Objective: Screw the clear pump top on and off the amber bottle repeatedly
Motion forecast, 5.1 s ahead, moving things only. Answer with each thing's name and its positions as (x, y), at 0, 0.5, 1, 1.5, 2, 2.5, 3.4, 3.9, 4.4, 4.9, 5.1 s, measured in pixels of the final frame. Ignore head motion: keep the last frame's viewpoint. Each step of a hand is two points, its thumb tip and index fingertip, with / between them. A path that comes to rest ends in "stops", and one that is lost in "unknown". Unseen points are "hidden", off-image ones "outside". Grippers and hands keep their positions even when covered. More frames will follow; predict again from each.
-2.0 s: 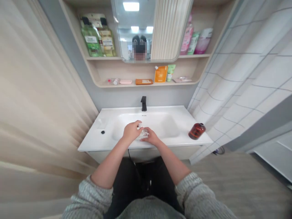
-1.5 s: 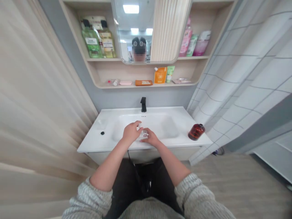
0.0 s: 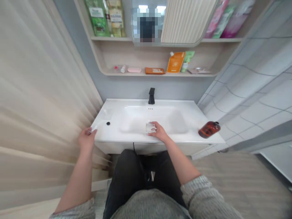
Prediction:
clear square bottle: (151, 128) (149, 128) (149, 128) (149, 129) (147, 127) (146, 127) (144, 123) (143, 121) stops
amber bottle: (209, 130) (209, 130) (209, 130) (209, 130) (209, 130) (209, 130) (165, 122) (155, 124) stops
left hand: (96, 130)/(91, 129) (100, 128)/(96, 129) (135, 134)/(132, 124) (150, 135)/(147, 125) (150, 133)/(146, 124) (149, 132)/(145, 123) (147, 128)/(142, 120) (145, 126)/(140, 118) (146, 126)/(144, 116) (146, 126)/(146, 116) (146, 126)/(147, 116)

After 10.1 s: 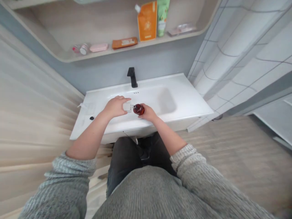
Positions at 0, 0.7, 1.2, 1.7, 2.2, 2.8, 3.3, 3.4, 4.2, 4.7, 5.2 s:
clear square bottle: (128, 108) (128, 107) (128, 107) (128, 107) (128, 107) (129, 106) (129, 106) (129, 106) (131, 103) (133, 101) (135, 100)
left hand: (127, 111)/(131, 99) (126, 111)/(131, 99) (127, 111)/(131, 99) (126, 111)/(132, 99) (126, 111)/(132, 99) (127, 110)/(132, 99) (128, 110)/(134, 99) (128, 110)/(134, 99) (129, 108)/(135, 98) (132, 104)/(137, 96) (134, 103)/(139, 95)

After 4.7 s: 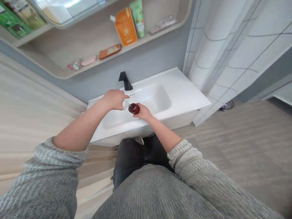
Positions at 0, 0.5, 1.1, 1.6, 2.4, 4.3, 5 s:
clear square bottle: (125, 104) (127, 102) (129, 101) (131, 100) (131, 101) (116, 116) (118, 117)
amber bottle: (134, 109) (134, 108) (134, 107) (134, 107) (134, 107) (142, 106) (184, 90)
left hand: (124, 107)/(129, 99) (126, 106)/(131, 98) (128, 104)/(132, 98) (130, 103)/(132, 99) (130, 105)/(135, 98) (121, 119)/(114, 114) (122, 121)/(116, 115)
right hand: (133, 116)/(134, 107) (133, 116)/(134, 106) (132, 115)/(134, 105) (132, 115)/(135, 104) (132, 115)/(134, 105) (138, 112)/(142, 103) (178, 93)/(188, 84)

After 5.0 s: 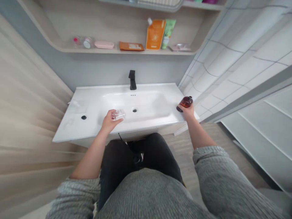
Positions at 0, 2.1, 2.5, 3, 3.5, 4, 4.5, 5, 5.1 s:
clear square bottle: (119, 114) (133, 114) (136, 114) (136, 114) (135, 116) stops
translucent white pump top: (69, 123) (78, 121) (121, 111) (130, 111) stops
left hand: (123, 119)/(116, 112) (85, 116)/(85, 116) (123, 109)/(121, 112) (131, 112)/(129, 112) (130, 115)/(129, 114) (131, 115)/(131, 114) (129, 118)/(133, 114) (130, 117)/(132, 109) (130, 117)/(131, 112)
right hand: (179, 104)/(187, 99) (133, 120)/(135, 112) (134, 120)/(133, 110) (133, 120)/(133, 110) (133, 122)/(131, 112) stops

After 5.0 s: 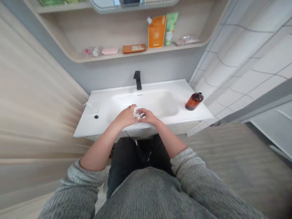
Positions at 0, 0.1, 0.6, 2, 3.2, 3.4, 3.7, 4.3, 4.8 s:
clear square bottle: (140, 116) (140, 117) (140, 116) (140, 117) (113, 117) (102, 119) (86, 121) stops
translucent white pump top: (135, 113) (135, 113) (135, 114) (135, 114) (105, 115) (94, 116) (79, 118) stops
small black cap: (96, 117) (96, 117) (96, 117) (96, 117) (96, 117) (96, 117) (96, 117) (95, 116) (115, 116)
left hand: (135, 117)/(137, 109) (134, 116)/(136, 112) (136, 116)/(139, 113) (135, 117)/(136, 116) (114, 120)/(107, 116) unknown
right hand: (138, 122)/(136, 112) (138, 122)/(136, 112) (138, 121)/(137, 113) (140, 118)/(137, 112) (141, 111)/(139, 110) (140, 114)/(138, 112) stops

